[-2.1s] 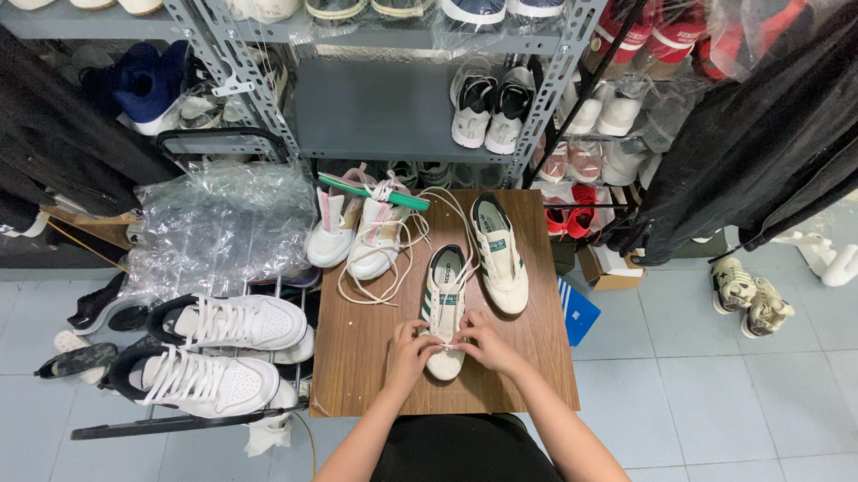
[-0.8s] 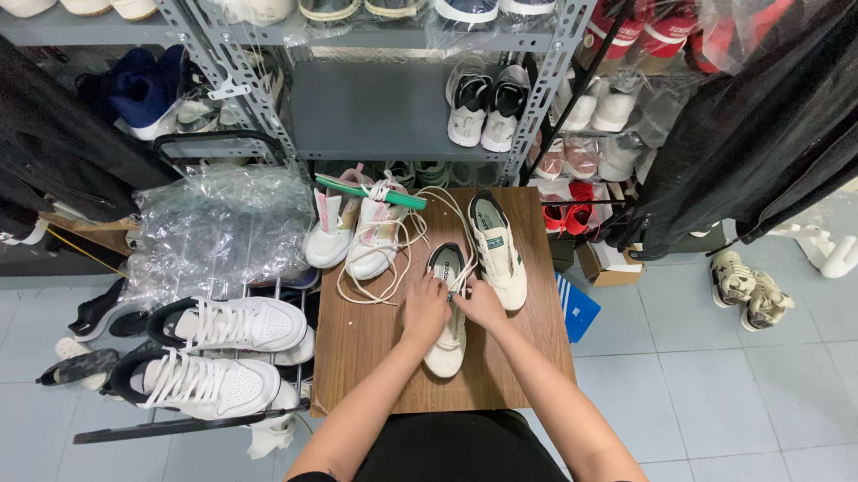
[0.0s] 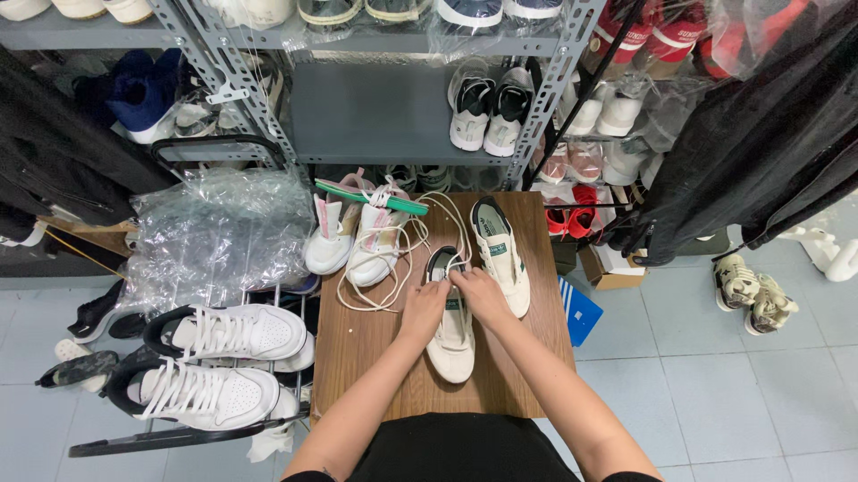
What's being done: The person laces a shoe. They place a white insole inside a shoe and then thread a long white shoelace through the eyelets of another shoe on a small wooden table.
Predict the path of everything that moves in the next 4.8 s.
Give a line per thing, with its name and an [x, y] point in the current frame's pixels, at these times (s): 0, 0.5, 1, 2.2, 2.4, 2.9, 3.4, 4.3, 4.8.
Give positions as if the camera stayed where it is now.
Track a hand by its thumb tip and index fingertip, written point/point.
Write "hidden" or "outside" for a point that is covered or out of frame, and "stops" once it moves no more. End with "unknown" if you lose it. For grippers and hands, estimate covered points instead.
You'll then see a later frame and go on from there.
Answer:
long white shoelace: [453, 272] [452, 275] [457, 289] [454, 287] [454, 287] [454, 292] [453, 294] [453, 307] [451, 308]
left hand: [439, 297]/[443, 290] [442, 307]/[439, 286] [465, 369]/[450, 336] [460, 370]/[448, 340] [456, 370]/[447, 338] [456, 360]/[446, 334] [451, 376]/[435, 327] stops
right hand: [462, 287]/[454, 279] [455, 275]/[457, 271] [458, 330]/[467, 322] [457, 331]/[463, 329] [456, 324]/[461, 323] [458, 316]/[462, 310] [449, 347]/[452, 342] [442, 346]/[448, 346] [441, 344]/[446, 344]

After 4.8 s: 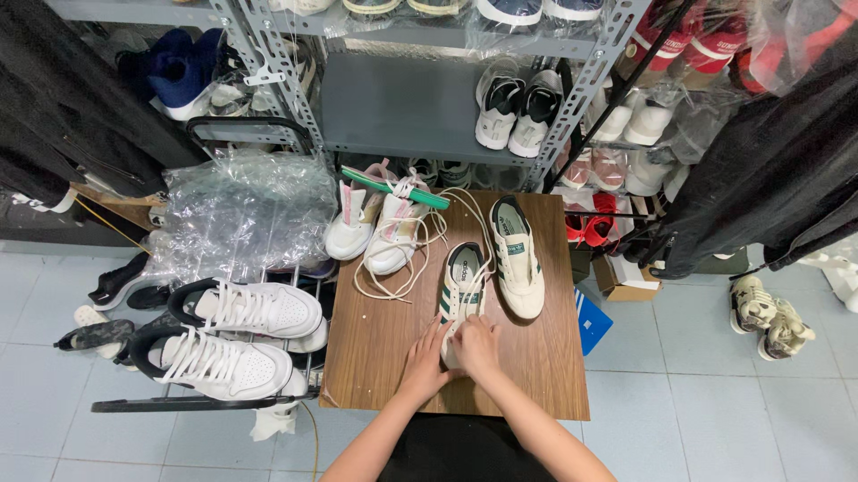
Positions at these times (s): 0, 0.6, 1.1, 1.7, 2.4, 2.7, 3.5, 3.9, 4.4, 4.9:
long white shoelace: [465, 305] [466, 305] [465, 307] [470, 297] [466, 295] [467, 293] [465, 330] [467, 333] [467, 308] [478, 294]
left hand: [463, 374]/[448, 321] [463, 376]/[449, 321] [462, 375]/[447, 321] [462, 374]/[447, 319] [463, 373]/[446, 321] [462, 369]/[449, 321] [462, 336]/[461, 330] [458, 338]/[458, 331] [457, 319]/[458, 302] [464, 292]/[461, 278]
right hand: [453, 340]/[458, 340] [456, 342]/[463, 341] [456, 346]/[458, 345] [462, 320]/[469, 318] [458, 311]/[464, 310] [465, 301]/[468, 298] [475, 334]/[476, 332] [477, 336]/[480, 332] [476, 323]/[481, 317] [478, 324]/[482, 317]

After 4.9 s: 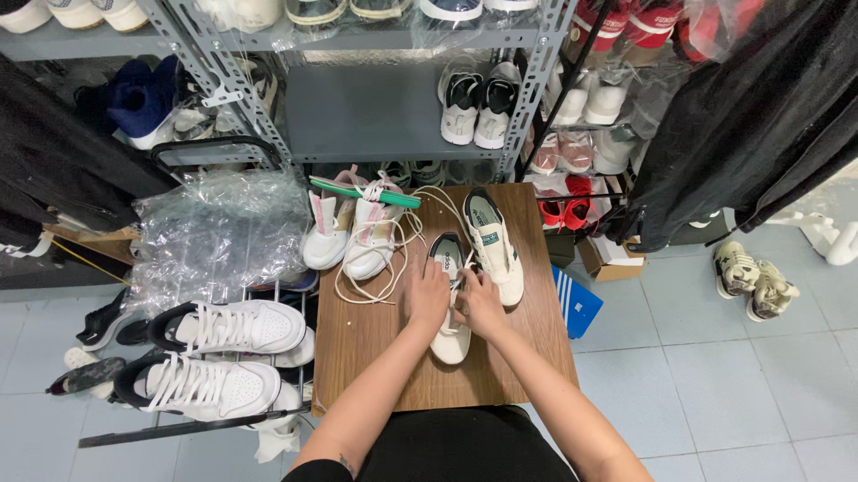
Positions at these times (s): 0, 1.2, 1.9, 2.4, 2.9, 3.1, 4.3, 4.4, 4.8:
long white shoelace: [456, 288] [462, 276] [462, 273] [452, 264] [458, 269] [440, 274] [549, 286] [538, 282] [460, 312]
left hand: [442, 288]/[438, 274] [443, 287]/[449, 279] [455, 286]/[450, 278] [455, 275]/[447, 274] [464, 274]/[470, 269] [415, 252]/[422, 244] [485, 330]/[486, 325] [463, 306]/[469, 317] [383, 310]/[389, 326]
right hand: [457, 317]/[461, 309] [465, 298]/[471, 289] [469, 315]/[475, 313] [450, 345]/[473, 313] [439, 317]/[448, 304] [455, 299]/[454, 302] [677, 236]/[672, 220] [657, 251]/[653, 226] [540, 309]/[537, 299]

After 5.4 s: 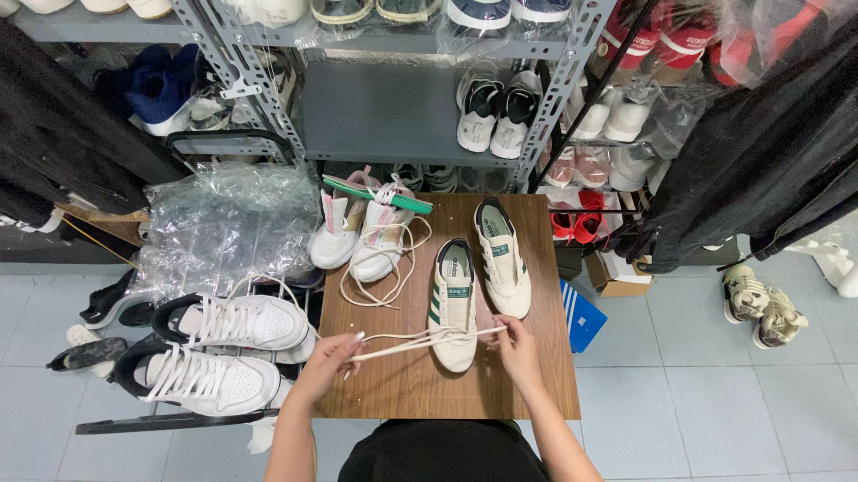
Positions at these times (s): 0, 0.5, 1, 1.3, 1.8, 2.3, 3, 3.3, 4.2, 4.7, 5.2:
long white shoelace: [429, 340] [428, 338] [415, 338] [413, 337] [411, 339] [431, 322] [392, 315] [420, 327] [448, 325] [500, 303] [389, 304]
left hand: [357, 340]/[368, 352] [382, 341]/[379, 327] [468, 331]/[470, 320] [466, 330]/[470, 321] [469, 330]/[468, 327] [396, 290]/[403, 288] [273, 289]/[248, 277] [424, 321]/[419, 318] [427, 325]/[434, 348] [393, 324]/[386, 319] [282, 268]/[270, 258]
right hand: [498, 325]/[494, 319] [485, 332]/[484, 333] [483, 324]/[487, 317] [480, 323]/[482, 319] [478, 327]/[475, 310] [479, 324]/[471, 314] [476, 328]/[471, 318] [464, 341]/[469, 321] [465, 300]/[470, 302] [624, 264]/[628, 248] [448, 338]/[446, 319]

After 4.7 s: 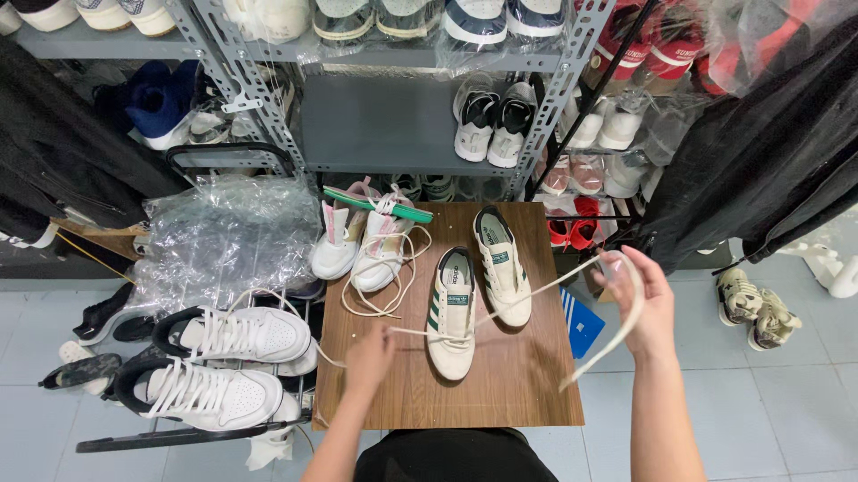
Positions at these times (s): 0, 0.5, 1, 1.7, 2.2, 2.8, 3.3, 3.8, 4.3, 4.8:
long white shoelace: [499, 312] [390, 314] [435, 311] [428, 328] [430, 335] [436, 334] [432, 326] [476, 321] [502, 322] [476, 327]
left hand: [392, 335]/[386, 330] [284, 281]/[272, 271] [352, 303]/[356, 288] [432, 331]/[432, 325] [438, 334]/[436, 333] [428, 325]/[431, 325] [438, 328]/[431, 326] [441, 330]/[425, 323] [426, 319]/[430, 323] [447, 358]/[444, 317]
right hand: [619, 271]/[622, 255] [448, 347]/[446, 329] [527, 329]/[515, 345] [452, 336]/[451, 330] [448, 334]/[445, 325] [447, 336]/[446, 328] [448, 337]/[445, 331] [566, 308]/[559, 308] [701, 300]/[692, 300] [484, 335]/[485, 319]

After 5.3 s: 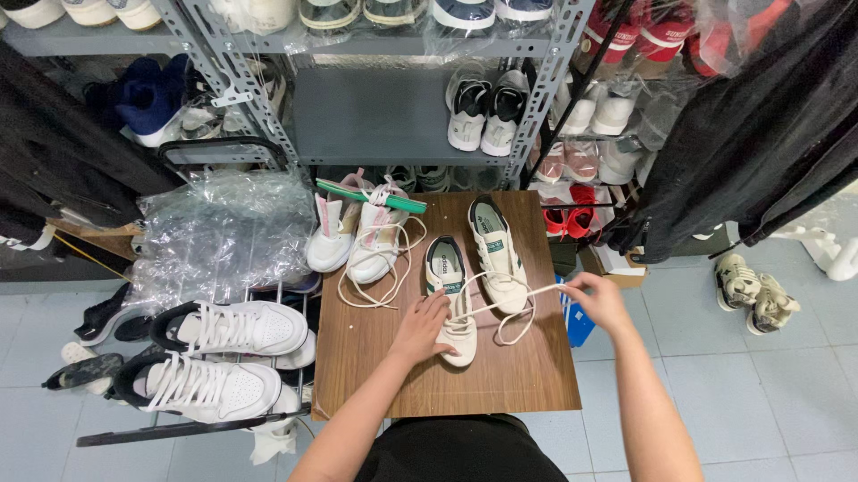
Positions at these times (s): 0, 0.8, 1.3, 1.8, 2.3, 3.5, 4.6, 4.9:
cream sneaker with green stripes: [450, 301] [441, 303] [441, 303] [444, 301] [442, 291] stops
long white shoelace: [492, 305] [460, 323] [433, 319] [441, 314] [441, 314] [440, 317] [463, 325] [462, 319]
left hand: [454, 354]/[447, 313] [392, 291]/[389, 303] [237, 279]/[239, 286] [449, 372]/[419, 312] [450, 359]/[419, 303] [370, 332]/[378, 340] [452, 307]/[453, 296] [453, 307]/[454, 296]
right hand: [559, 290]/[563, 292] [530, 344]/[534, 355] [552, 315]/[556, 331] [478, 329]/[462, 334] [478, 318]/[465, 320] [514, 301]/[507, 301] [468, 303]/[473, 292] [463, 299]/[467, 290]

